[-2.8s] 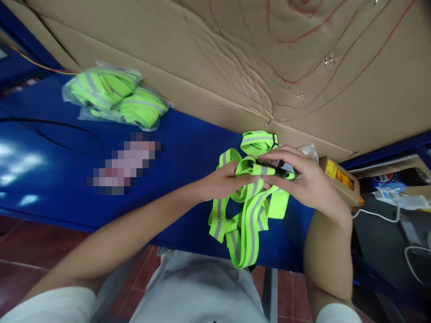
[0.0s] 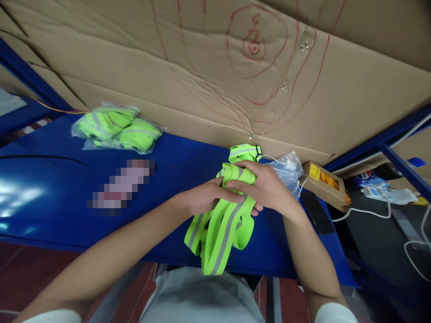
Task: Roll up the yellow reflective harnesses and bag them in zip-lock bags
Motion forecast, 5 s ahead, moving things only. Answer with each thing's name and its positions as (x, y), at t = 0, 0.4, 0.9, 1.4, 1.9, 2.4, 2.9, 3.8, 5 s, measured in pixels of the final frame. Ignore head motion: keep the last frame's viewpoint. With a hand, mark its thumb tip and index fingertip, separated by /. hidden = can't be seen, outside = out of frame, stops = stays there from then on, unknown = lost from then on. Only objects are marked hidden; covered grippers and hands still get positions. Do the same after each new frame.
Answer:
yellow reflective harness: (226, 214) (232, 205) (232, 200) (239, 194) (241, 202) (231, 193) (231, 199) (221, 198) (232, 204)
left hand: (246, 205)/(257, 202) (254, 217)/(259, 222) (255, 203)/(262, 208) (258, 208)/(265, 206) (260, 223)/(269, 225) (246, 210)/(241, 219) (249, 215)/(258, 215) (239, 220)/(242, 212) (239, 210)/(241, 184)
right hand: (226, 183)/(229, 172) (251, 160)/(245, 167) (233, 185)/(233, 165) (253, 166)/(249, 151) (250, 171)/(245, 157) (244, 167)/(240, 159) (229, 190)/(229, 165) (228, 188)/(225, 170) (227, 197)/(234, 177)

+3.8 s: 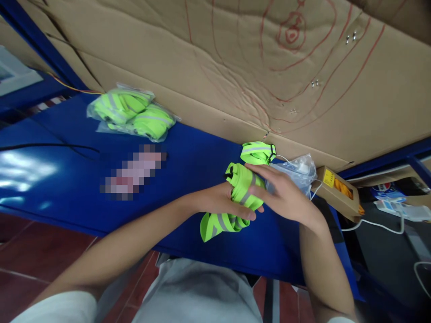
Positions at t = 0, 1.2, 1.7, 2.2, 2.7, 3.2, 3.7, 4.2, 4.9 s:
yellow reflective harness: (237, 197) (246, 204) (243, 179) (240, 171) (241, 168) (237, 176) (238, 168) (241, 185) (244, 190)
left hand: (257, 223)/(257, 214) (255, 212)/(257, 184) (243, 177)/(232, 162) (236, 162)/(224, 152) (235, 164)/(223, 152) (239, 173)/(229, 161) (237, 167)/(226, 155) (245, 176)/(238, 171) (245, 180)/(247, 184)
right hand: (246, 188)/(242, 168) (242, 196)/(248, 176) (253, 185)/(254, 183) (264, 187)/(262, 183) (268, 187)/(271, 176) (249, 193)/(246, 183) (242, 196)/(257, 171) (248, 186)/(250, 171) (262, 185)/(257, 195)

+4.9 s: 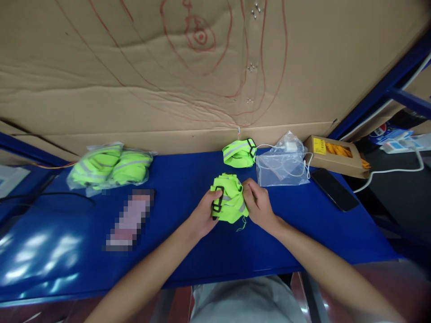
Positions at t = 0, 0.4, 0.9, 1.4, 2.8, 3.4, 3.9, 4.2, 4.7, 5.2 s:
yellow reflective harness: (229, 198) (240, 210) (237, 215) (237, 207) (234, 198) (234, 204) (225, 192) (220, 189) stops
clear zip-lock bag: (282, 170) (282, 170) (282, 170) (282, 170) (246, 163) (240, 168) (232, 163) (232, 156) (229, 160) (223, 160)
left hand: (224, 189)/(233, 190) (236, 197)/(238, 192) (246, 218)/(247, 201) (251, 211)/(246, 196) (238, 210)/(238, 187) (240, 214)/(231, 189) (232, 193)/(226, 185) (225, 192)/(219, 182) (223, 188)/(226, 178) (216, 180)/(224, 177)
right hand: (243, 187)/(244, 198) (244, 192)/(244, 197) (245, 198)/(235, 190) (249, 184)/(240, 184) (255, 189)/(249, 191) (249, 187)/(246, 187) (250, 196)/(233, 191) (243, 200)/(227, 199) (246, 192)/(237, 190) (227, 200)/(225, 189)

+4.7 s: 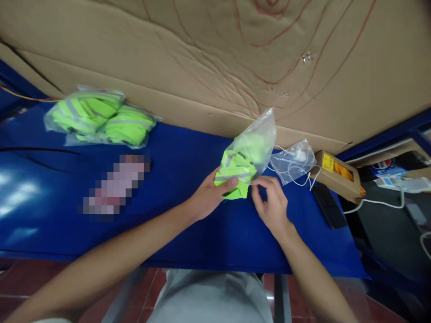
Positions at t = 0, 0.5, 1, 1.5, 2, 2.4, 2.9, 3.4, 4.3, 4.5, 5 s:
yellow reflective harness: (236, 175) (233, 175) (234, 176) (225, 169) (221, 168) (226, 173) (237, 234) (232, 227) (224, 220) (224, 218) (226, 223)
clear zip-lock bag: (249, 151) (244, 149) (219, 148) (226, 169) (226, 171) (233, 175) (247, 225) (237, 211) (231, 205) (232, 203) (233, 208)
left hand: (241, 179)/(240, 169) (232, 168)/(236, 167) (241, 182)/(241, 171) (241, 180)/(246, 190) (231, 170)/(246, 180) (241, 178)/(255, 191) (245, 214)/(249, 190) (244, 200)/(246, 206) (230, 184)/(237, 193) (231, 181)/(239, 190) (235, 197)/(240, 198)
right hand: (257, 189)/(250, 185) (238, 192)/(234, 179) (239, 193)/(244, 185) (254, 186)/(238, 172) (232, 203)/(228, 189) (231, 203)/(228, 190) (251, 220)/(245, 209) (240, 223)/(235, 216) (256, 197)/(257, 203) (256, 196)/(256, 201) (252, 200)/(254, 203)

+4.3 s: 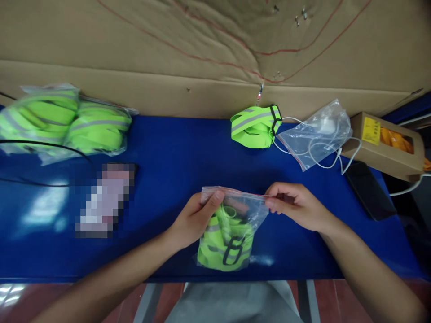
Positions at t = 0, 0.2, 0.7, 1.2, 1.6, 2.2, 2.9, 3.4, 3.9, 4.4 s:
yellow reflective harness: (226, 239) (226, 237) (229, 242) (229, 244) (230, 249) (233, 253) (234, 264) (234, 271) (253, 229) (164, 138)
clear zip-lock bag: (229, 228) (229, 226) (231, 233) (231, 233) (232, 239) (235, 244) (236, 256) (237, 263) (258, 226) (167, 131)
left hand: (228, 191)/(241, 197) (228, 187)/(243, 192) (238, 205)/(246, 203) (235, 200)/(247, 200) (241, 205)/(253, 209) (250, 224)/(258, 219) (257, 232)/(260, 235) (261, 243)/(265, 237) (250, 274)/(257, 214) (170, 152)/(158, 131)
right hand: (267, 202)/(269, 205) (266, 200)/(268, 204) (262, 204)/(265, 208) (260, 201)/(263, 204) (258, 206)/(261, 209) (255, 215)/(257, 215) (248, 221)/(251, 225) (241, 222)/(241, 224) (278, 190)/(274, 190) (269, 178)/(267, 170)

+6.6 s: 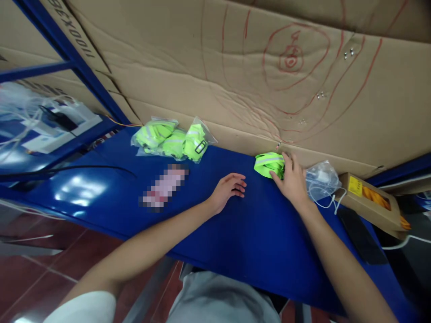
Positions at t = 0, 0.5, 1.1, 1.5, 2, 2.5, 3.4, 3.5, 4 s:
yellow reflective harness: (269, 165) (252, 196) (255, 202) (253, 217) (259, 237) (255, 251) (245, 241) (243, 243) (252, 246)
left hand: (243, 179)/(246, 179) (252, 213)/(255, 181) (256, 234)/(271, 209) (245, 203)/(257, 188) (242, 182)/(243, 177) (254, 198)/(261, 214) (254, 197)/(252, 196) (254, 198)/(254, 198) (260, 223)/(262, 196)
right hand: (272, 172)/(281, 156) (259, 214)/(255, 194) (267, 212)/(263, 205) (262, 218)/(257, 216) (276, 228)/(274, 197) (262, 218)/(260, 211) (260, 222)/(263, 195) (256, 226)/(256, 202) (271, 205)/(266, 217)

